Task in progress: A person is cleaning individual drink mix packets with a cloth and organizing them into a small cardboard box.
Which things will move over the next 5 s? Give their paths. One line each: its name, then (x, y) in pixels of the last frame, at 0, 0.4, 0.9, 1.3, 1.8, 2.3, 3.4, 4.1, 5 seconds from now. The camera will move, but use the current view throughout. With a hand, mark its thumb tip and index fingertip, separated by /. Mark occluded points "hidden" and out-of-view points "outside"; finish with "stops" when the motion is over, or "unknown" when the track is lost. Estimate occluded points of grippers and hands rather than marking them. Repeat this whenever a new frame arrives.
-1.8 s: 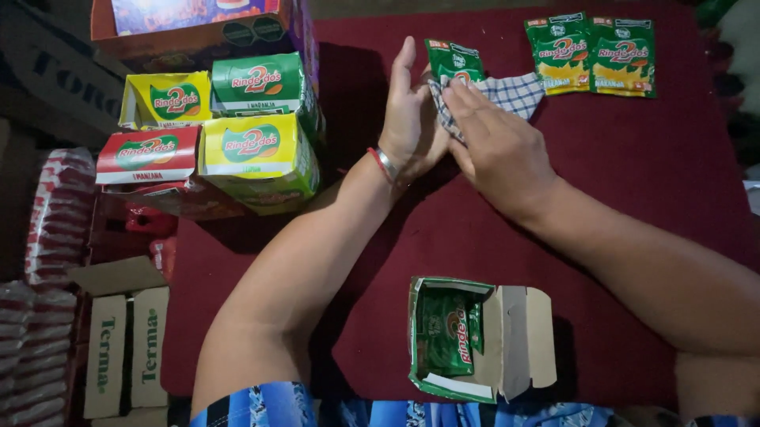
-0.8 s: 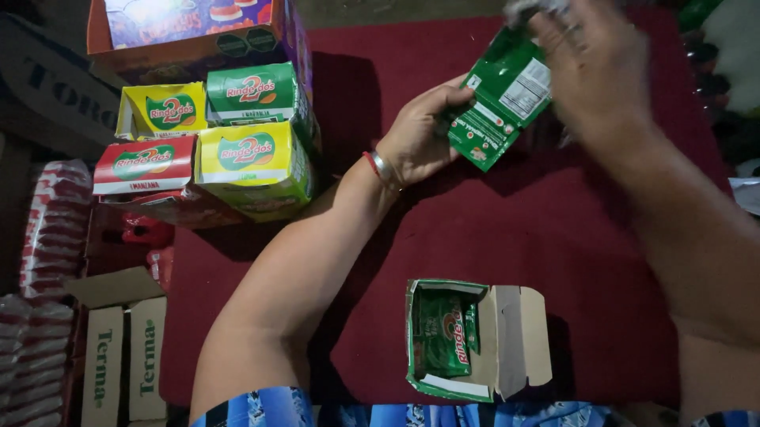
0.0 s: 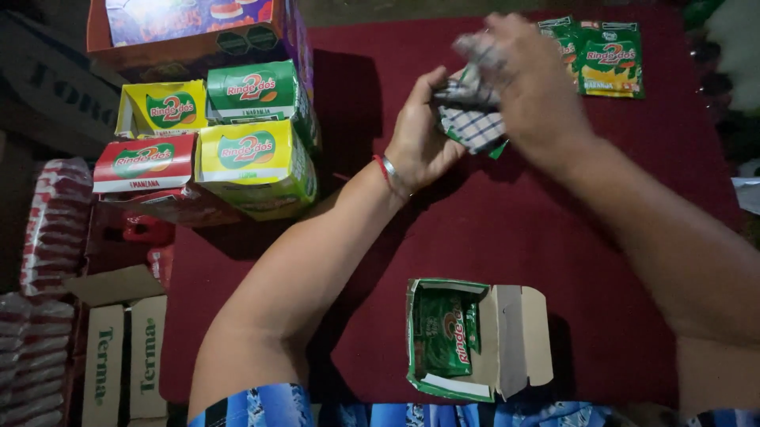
checkered cloth: (475, 101) (436, 124) (463, 85) (452, 100) (429, 122) (443, 112) (480, 75) (442, 124) (517, 83)
green drink mix packet: (484, 113) (487, 76) (471, 82) (471, 67) (468, 67) (437, 66) (478, 95) (480, 81) (452, 99)
left hand: (446, 66)/(481, 71) (404, 49)/(482, 72) (422, 49)/(483, 43) (415, 49)/(472, 50) (409, 50)/(456, 60) (399, 52)/(431, 46) (444, 67)/(481, 68) (419, 62)/(470, 76) (396, 54)/(452, 44)
right hand: (490, 68)/(485, 34) (433, 125)/(433, 73) (468, 80)/(488, 18) (442, 112)/(483, 46) (427, 137)/(426, 97) (445, 115)/(441, 79) (488, 66)/(492, 24) (454, 120)/(434, 78) (489, 94)/(488, 75)

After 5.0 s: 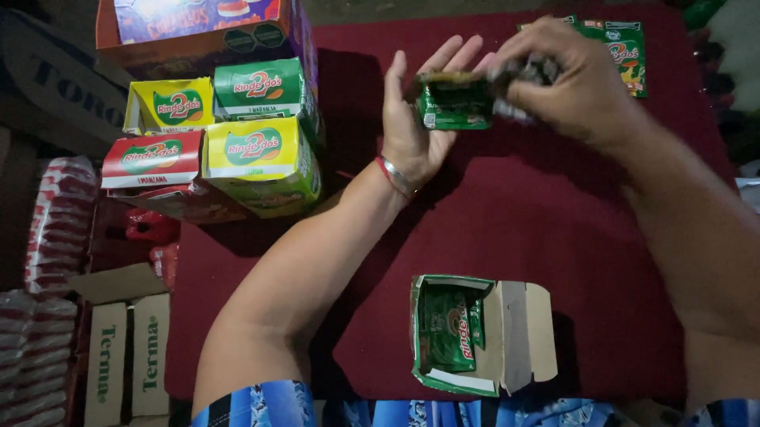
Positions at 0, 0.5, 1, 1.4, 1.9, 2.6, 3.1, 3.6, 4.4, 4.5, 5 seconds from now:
checkered cloth: (522, 81) (510, 102) (543, 406) (447, 391) (497, 355) (567, 105) (538, 105) (516, 94) (528, 56) (530, 49) (440, 99)
green drink mix packet: (456, 97) (465, 97) (495, 326) (462, 319) (464, 328) (456, 330) stops
green drink mix packet: (551, 36) (551, 36) (551, 36) (551, 36) (551, 36) (551, 36) (533, 60) (512, 67) (489, 90) (493, 103) (489, 89)
left hand: (401, 51)/(457, 42) (392, 47)/(472, 40) (439, 59)/(480, 59) (459, 72)/(485, 70) (465, 79)/(490, 76) (465, 79)/(487, 76) (462, 81)/(483, 77) (447, 71)/(468, 69) (416, 51)/(487, 57) stops
right hand: (494, 92)/(493, 73) (503, 95)/(493, 89) (584, 412)/(512, 372) (476, 409)/(451, 366) (532, 395)/(485, 334) (536, 96)/(561, 57) (520, 106)/(533, 82) (506, 93)/(523, 84) unknown

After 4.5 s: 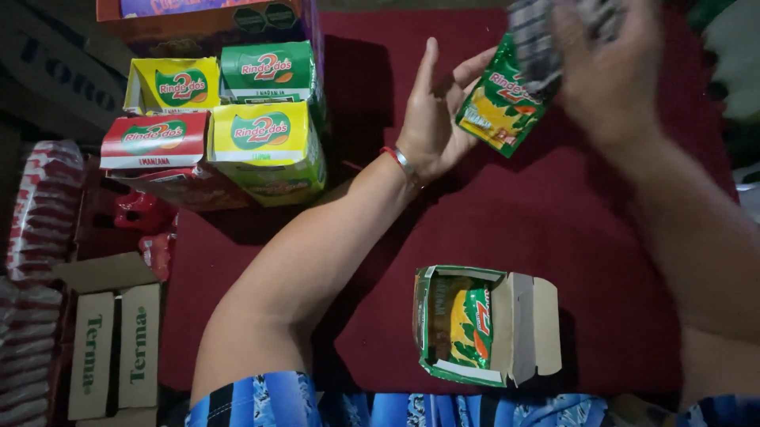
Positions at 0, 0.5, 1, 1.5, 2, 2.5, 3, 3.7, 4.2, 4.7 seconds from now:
checkered cloth: (546, 42) (452, 90) (501, 36) (445, 106) (463, 84) (470, 58) (447, 97) (535, 39) (606, 29) (547, 76)
green drink mix packet: (507, 95) (505, 79) (487, 89) (501, 74) (491, 87) (494, 105) (499, 74) (493, 89) (542, 37) (484, 85)
left hand: (432, 41)/(502, 50) (433, 45)/(500, 48) (427, 45)/(488, 53) (429, 41)/(502, 57) (438, 41)/(504, 55) (451, 42)/(520, 57) (426, 39)/(498, 53) (479, 56)/(502, 61) (449, 51)/(480, 70) (429, 40)/(496, 53)
right hand: (561, 6)/outside (449, 112)/(451, 61) (500, 63)/(510, 11) (451, 120)/(444, 67) (471, 96)/(477, 40) (475, 70)/(483, 15) (451, 109)/(455, 57) (521, 38)/(536, 53) (609, 26)/outside (538, 70)/(527, 71)

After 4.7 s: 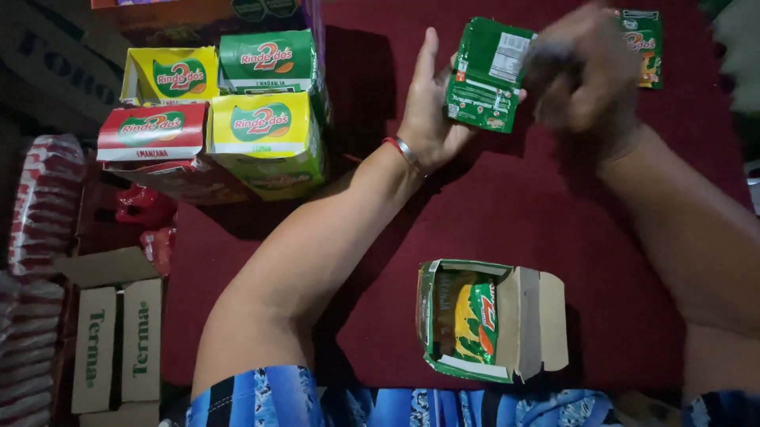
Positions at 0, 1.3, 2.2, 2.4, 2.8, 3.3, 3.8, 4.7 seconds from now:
checkered cloth: (553, 65) (473, 72) (522, 21) (530, 20) (551, 56) (519, 90) (564, 426) (627, 17)
green drink mix packet: (488, 75) (472, 76) (496, 91) (498, 82) (475, 86) (475, 69) (503, 317) (468, 316)
left hand: (432, 29)/(500, 42) (434, 31)/(505, 42) (473, 34)/(527, 63) (466, 32)/(524, 53) (425, 30)/(490, 32) (409, 27)/(487, 28) (466, 40)/(506, 47) (469, 47)/(505, 52)
right hand: (544, 59)/(533, 60) (478, 90)/(485, 32) (530, 37)/(531, 32) (536, 27)/(541, 57) (518, 93)/(525, 54) (505, 91)/(502, 76) (601, 393)/(525, 363) (580, 47)/(618, 3)

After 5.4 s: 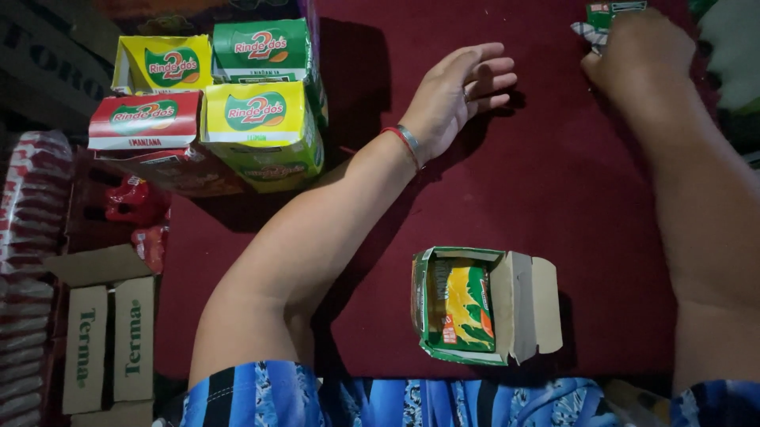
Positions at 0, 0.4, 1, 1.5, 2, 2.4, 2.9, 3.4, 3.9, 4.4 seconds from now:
checkered cloth: (590, 36) (612, 19) (564, 48) (589, 22) (488, 53) (464, 64) (459, 81) (513, 28) (553, 46) (581, 35)
green drink mix packet: (617, 36) (560, 29) (488, 48) (479, 65) (485, 88) (499, 87) (527, 74) (500, 85) (494, 77) (517, 11)
left hand: (477, 50)/(501, 49) (472, 44)/(496, 45) (463, 25)/(484, 27) (461, 23)/(505, 26) (451, 23)/(517, 64) (444, 23)/(528, 53) (441, 19)/(524, 29) (441, 17)/(520, 57) (449, 13)/(523, 30) (412, 18)/(496, 31)
right hand: (586, 56)/(621, 43) (585, 16)/(603, 6) (529, 48)/(528, 57) (562, 6)/outside (484, 52)/(498, 3) (456, 72)/(476, 11) (458, 93)/(454, 25) (510, 37)/outside (523, 28)/(525, 35) (523, 63)/(526, 46)

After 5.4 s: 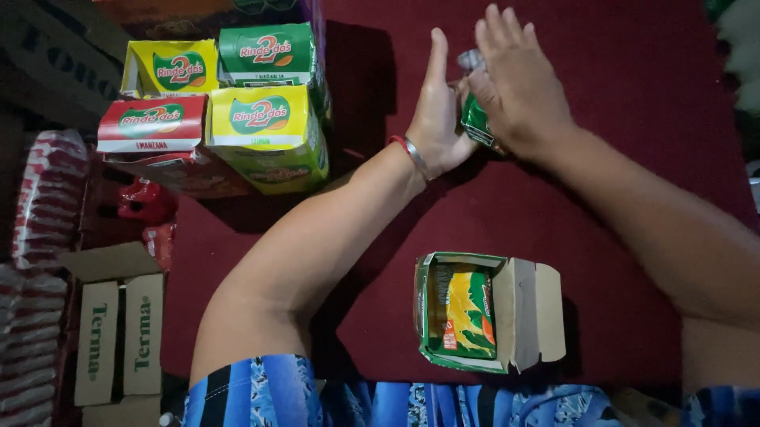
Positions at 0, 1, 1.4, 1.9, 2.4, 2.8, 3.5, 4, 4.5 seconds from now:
checkered cloth: (471, 62) (479, 66) (457, 79) (500, 46) (459, 69) (542, 29) (520, 73) (496, 73) (494, 35)
green drink mix packet: (489, 104) (482, 81) (530, 84) (489, 84) (533, 77) (497, 85) (495, 53) (483, 95) (502, 113)
left hand: (440, 29)/(523, 47) (430, 24)/(512, 41) (440, 27)/(515, 36) (424, 23)/(516, 37) (442, 25)/(522, 37) (486, 34)/(526, 45) (434, 23)/(512, 44) (442, 25)/(513, 52) (464, 30)/(535, 64)
right hand: (470, 73)/(476, 26) (478, 83)/(493, 26) (459, 93)/(457, 37) (499, 61)/(513, 6) (462, 87)/(466, 27) (521, 27)/(545, 26) (535, 55)/(532, 53) (481, 88)/(477, 45) (493, 47)/(498, 13)

